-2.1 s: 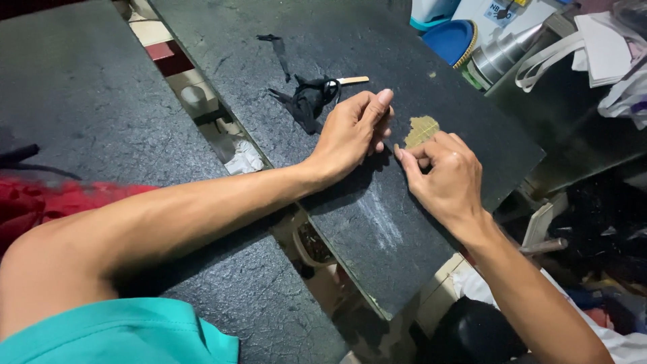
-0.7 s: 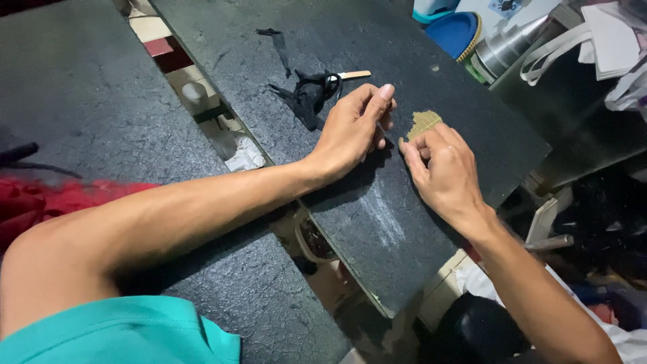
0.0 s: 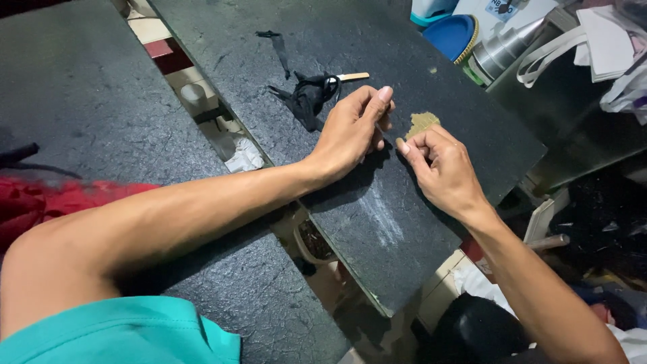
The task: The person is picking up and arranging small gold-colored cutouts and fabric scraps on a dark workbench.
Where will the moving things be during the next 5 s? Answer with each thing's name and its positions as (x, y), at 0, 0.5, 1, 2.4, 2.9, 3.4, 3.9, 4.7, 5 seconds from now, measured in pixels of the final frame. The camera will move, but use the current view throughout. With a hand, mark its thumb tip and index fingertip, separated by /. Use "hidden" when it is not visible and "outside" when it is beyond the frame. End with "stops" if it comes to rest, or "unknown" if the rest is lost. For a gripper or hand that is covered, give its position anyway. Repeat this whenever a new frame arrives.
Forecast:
small dark wad of scraps: hidden hidden hidden hidden (399, 118) (409, 128) (413, 123) (408, 125) (407, 127)
left hand: (387, 87)/(393, 113) (387, 88)/(392, 113) (386, 87)/(391, 113) (392, 109)/(403, 99) (396, 115)/(406, 103) (402, 115)/(414, 108) (414, 130)/(416, 113) (407, 131)/(413, 105) (406, 133)/(416, 101)
right hand: (404, 145)/(407, 153) (407, 139)/(409, 153) (399, 145)/(414, 154) (394, 159)/(395, 162) (410, 151)/(402, 160) (437, 128)/(412, 141) (433, 129)/(413, 123) (437, 125)/(414, 116) (425, 125)/(413, 115)

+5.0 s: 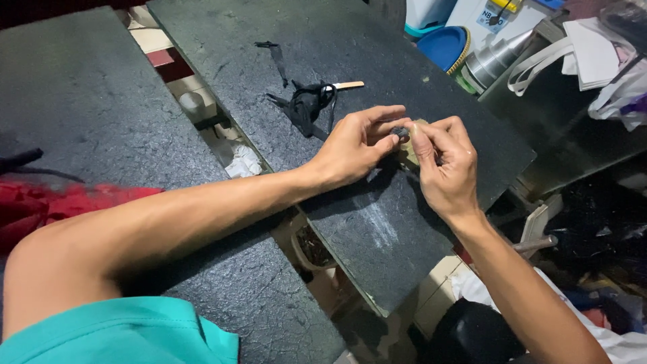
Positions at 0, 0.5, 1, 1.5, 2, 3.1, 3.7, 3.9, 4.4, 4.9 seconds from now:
small dark wad of scraps: (400, 133) (398, 133) (399, 135) hidden hidden hidden (383, 119) (382, 118) (398, 132) (397, 134)
left hand: (400, 139)/(408, 108) (398, 138)/(407, 107) (400, 136)/(414, 112) (387, 114)/(397, 109) (379, 96)/(376, 111) (379, 113)/(391, 104) (387, 122)/(391, 104) (391, 122)/(391, 107) (401, 141)/(405, 120) (401, 147)/(403, 124)
right hand: (417, 131)/(406, 122) (415, 144)/(409, 130) (415, 145)/(407, 130) (419, 139)/(410, 126) (406, 152)/(404, 151) (396, 159)/(398, 167) (403, 157)/(402, 170) (415, 146)/(415, 163) (435, 130)/(415, 141) (425, 135)/(409, 138)

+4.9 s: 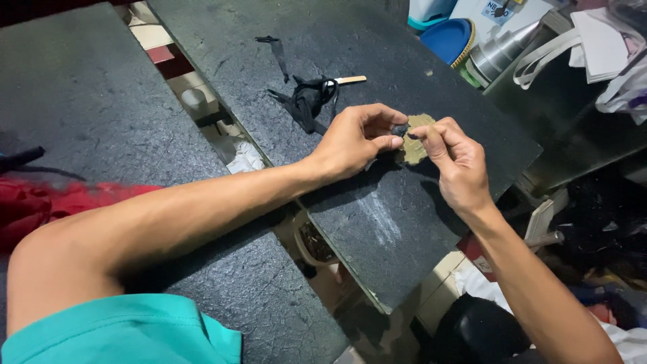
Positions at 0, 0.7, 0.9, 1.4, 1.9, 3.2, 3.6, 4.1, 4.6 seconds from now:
left hand: (403, 143)/(405, 119) (410, 146)/(410, 126) (409, 144)/(408, 123) (411, 140)/(410, 115) (410, 134)/(403, 112) (413, 136)/(402, 119) (412, 132)/(402, 114) (411, 130)/(396, 112) (394, 107)/(390, 96)
right hand: (428, 130)/(412, 133) (431, 128)/(415, 128) (429, 130)/(413, 125) (430, 138)/(409, 124) (449, 147)/(410, 117) (460, 136)/(412, 113) (462, 133)/(410, 115) (468, 130)/(406, 122) (438, 122)/(426, 128)

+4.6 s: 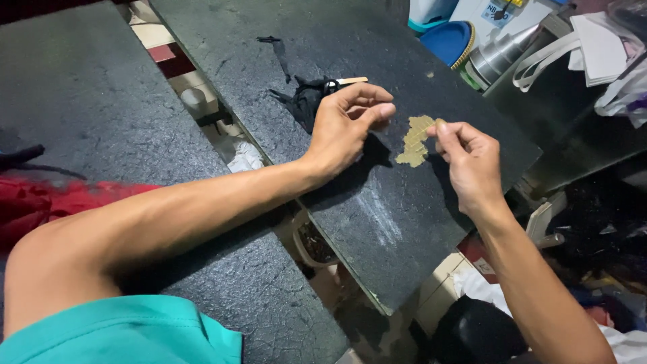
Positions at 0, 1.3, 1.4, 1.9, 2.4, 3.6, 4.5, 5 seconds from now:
left hand: (396, 107)/(392, 96) (369, 91)/(380, 99) (370, 90)/(383, 99) (375, 90)/(388, 99) (373, 88)/(383, 100) (372, 104)/(387, 95) (380, 96)/(394, 95) (383, 97)/(390, 95)
right hand: (439, 122)/(427, 128) (435, 148)/(425, 139) (434, 150)/(422, 145) (413, 139)/(400, 133) (410, 139)/(398, 135) (399, 134)/(401, 141) (396, 140)/(400, 144) (414, 110)/(414, 127)

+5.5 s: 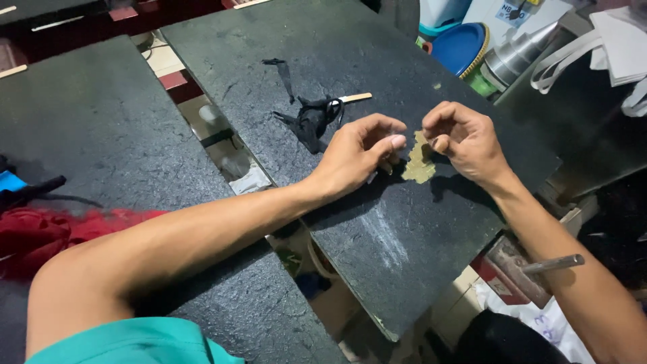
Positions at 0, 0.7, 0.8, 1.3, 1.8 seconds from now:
right hand: (431, 140)/(425, 125) (488, 106)/(489, 105) (464, 106)/(467, 113) (411, 140)/(416, 141) (424, 122)/(408, 136)

